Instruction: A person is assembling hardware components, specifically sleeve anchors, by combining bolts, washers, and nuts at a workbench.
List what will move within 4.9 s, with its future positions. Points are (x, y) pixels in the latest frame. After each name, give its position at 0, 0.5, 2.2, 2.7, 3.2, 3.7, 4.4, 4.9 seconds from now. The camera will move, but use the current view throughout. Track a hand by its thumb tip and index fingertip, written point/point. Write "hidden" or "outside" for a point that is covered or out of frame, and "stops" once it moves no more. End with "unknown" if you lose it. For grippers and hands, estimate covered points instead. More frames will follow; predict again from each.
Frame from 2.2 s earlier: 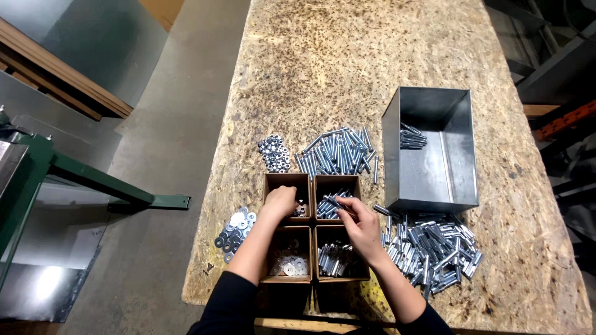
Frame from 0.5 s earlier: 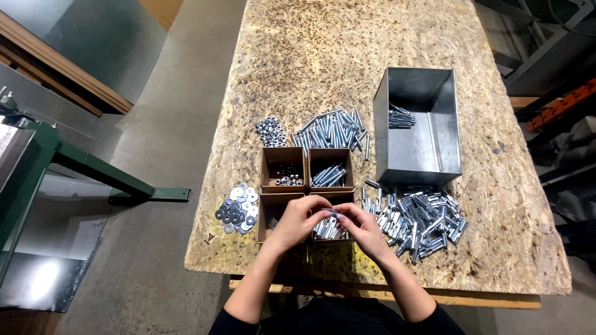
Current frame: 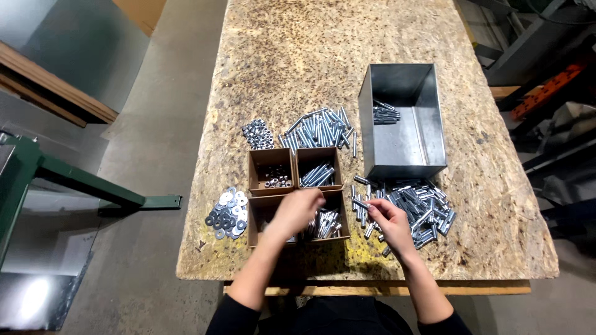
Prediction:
steel sleeve anchor bolt: (361, 204) (349, 196) hidden hidden hidden hidden hidden hidden
steel sleeve anchor bolt: hidden hidden (388, 108) (380, 109) (390, 109) (381, 142) (303, 210) (301, 212)
left hand: (322, 204)/(323, 202) (306, 215)/(308, 212) (285, 185)/(289, 183) unknown
right hand: (368, 208)/(363, 204) (354, 200)/(350, 191) (394, 128)/(394, 120) (380, 111)/(385, 107) (394, 115)/(394, 114) (385, 151)/(383, 147) (308, 213)/(298, 209) (309, 216)/(303, 210)

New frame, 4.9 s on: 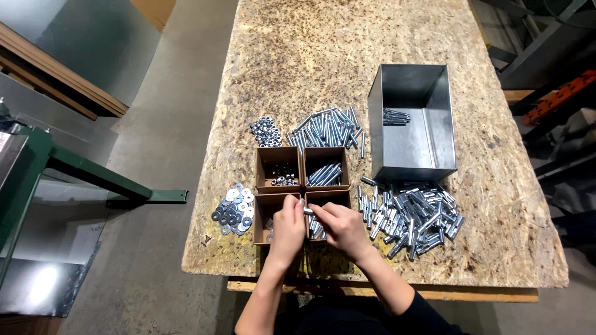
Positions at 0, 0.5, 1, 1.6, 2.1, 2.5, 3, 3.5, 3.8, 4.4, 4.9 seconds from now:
steel sleeve anchor bolt: (310, 211) (309, 207) (310, 204) (313, 200) (318, 196) (324, 194) (312, 204) (338, 195) (339, 199) (331, 200) (364, 197)
left hand: (300, 202)/(302, 209) (298, 202)/(300, 205) (297, 203)/(301, 200) (303, 194)/(304, 196) (283, 171)/(283, 189) (280, 172)/(279, 172) (309, 209)/(315, 195) (282, 221)/(283, 210) (286, 220)/(286, 210) (317, 198)/(321, 195) (344, 213)/(337, 209)
right hand: (317, 215)/(312, 209) (314, 209)/(306, 202) (314, 211)/(306, 203) (314, 207)/(308, 197) (320, 205)/(313, 195) (328, 201)/(322, 192) (316, 209)/(310, 199) (341, 205)/(335, 194) (343, 206)/(338, 195) (343, 202)/(334, 205) (369, 195)/(362, 195)

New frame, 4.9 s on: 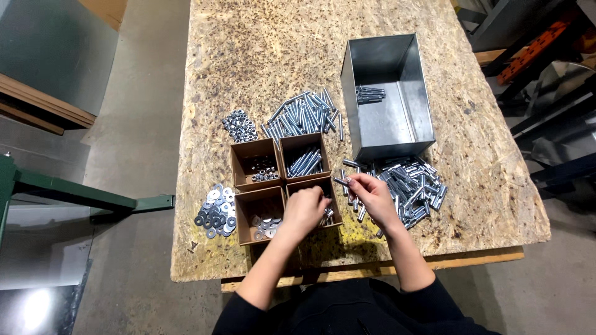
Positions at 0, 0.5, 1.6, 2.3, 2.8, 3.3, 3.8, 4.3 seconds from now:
steel sleeve anchor bolt: hidden hidden hidden (366, 102) (364, 109) (385, 102) (332, 146) (290, 199)
left hand: (328, 200)/(321, 197) (280, 199)/(282, 197) (292, 198)/(294, 197) unknown
right hand: (349, 180)/(342, 181) (340, 181)/(333, 170) (358, 160)/(354, 156) (375, 112)/(373, 104) (370, 111)/(367, 105) (385, 112)/(386, 107) (342, 152)/(335, 145) (302, 203)/(290, 199)

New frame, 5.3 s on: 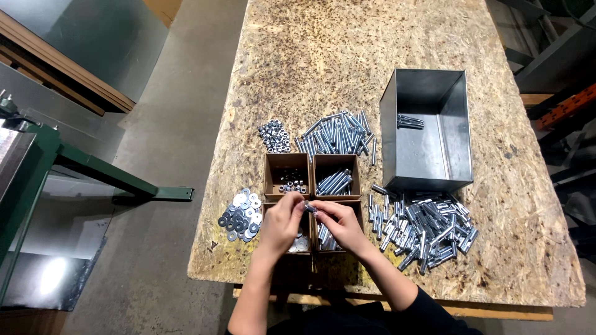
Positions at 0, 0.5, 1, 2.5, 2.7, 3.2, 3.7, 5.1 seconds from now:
steel sleeve anchor bolt: (311, 208) (329, 189) (333, 193) (336, 233) (348, 223) (401, 228) (358, 196) hidden
left hand: (300, 200)/(302, 210) (296, 178)/(287, 184) (293, 176)/(294, 175) (334, 235)/(337, 223) (328, 218)/(332, 215) (337, 224)/(342, 222) (275, 220)/(281, 217) unknown
right hand: (316, 213)/(307, 205) (332, 197)/(325, 188) (336, 199)/(330, 189) (340, 228)/(329, 225) (367, 224)/(355, 221) (410, 225)/(400, 229) (366, 198)/(361, 190) (417, 136)/(416, 126)

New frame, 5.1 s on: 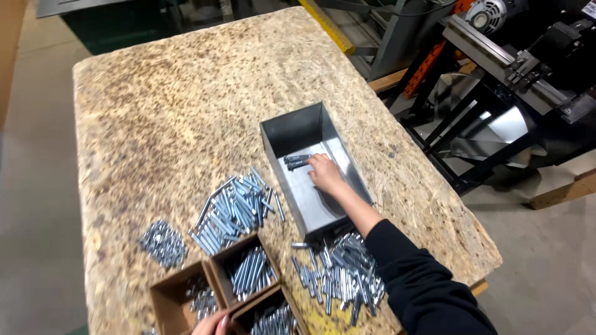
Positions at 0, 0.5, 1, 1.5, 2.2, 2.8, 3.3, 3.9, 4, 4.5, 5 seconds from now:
steel sleeve anchor bolt: (298, 165) (296, 169) (313, 171) (267, 304) outside outside outside outside (229, 332) (230, 329) (234, 327)
right hand: (309, 171)/(305, 163) (302, 167)/(299, 162) (316, 184)/(316, 177) (279, 304)/(266, 296) outside outside outside outside outside/(228, 332) outside/(229, 334) (246, 332)/(237, 326)

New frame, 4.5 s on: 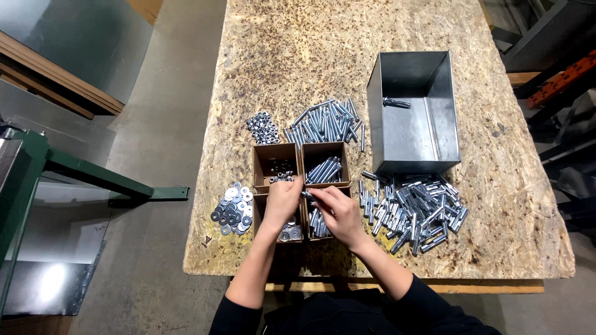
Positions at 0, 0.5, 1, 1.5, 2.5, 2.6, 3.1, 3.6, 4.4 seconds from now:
steel sleeve anchor bolt: (307, 195) (312, 193) (321, 193) (319, 196) (331, 200) (328, 203) (330, 196) (364, 193) (321, 166)
left hand: (301, 180)/(298, 201) (296, 179)/(292, 192) (278, 169)/(277, 170) (297, 180)/(299, 168) (290, 219)/(284, 211) (298, 207)/(295, 198) (315, 198)/(320, 191) (342, 210)/(335, 206) (275, 204)/(275, 202)
right hand: (315, 202)/(309, 192) (318, 202)/(314, 193) (323, 201)/(320, 191) (319, 203)/(315, 193) (333, 208)/(329, 195) (330, 211)/(325, 199) (347, 199)/(340, 199) (370, 193)/(364, 196) (323, 166)/(321, 164)

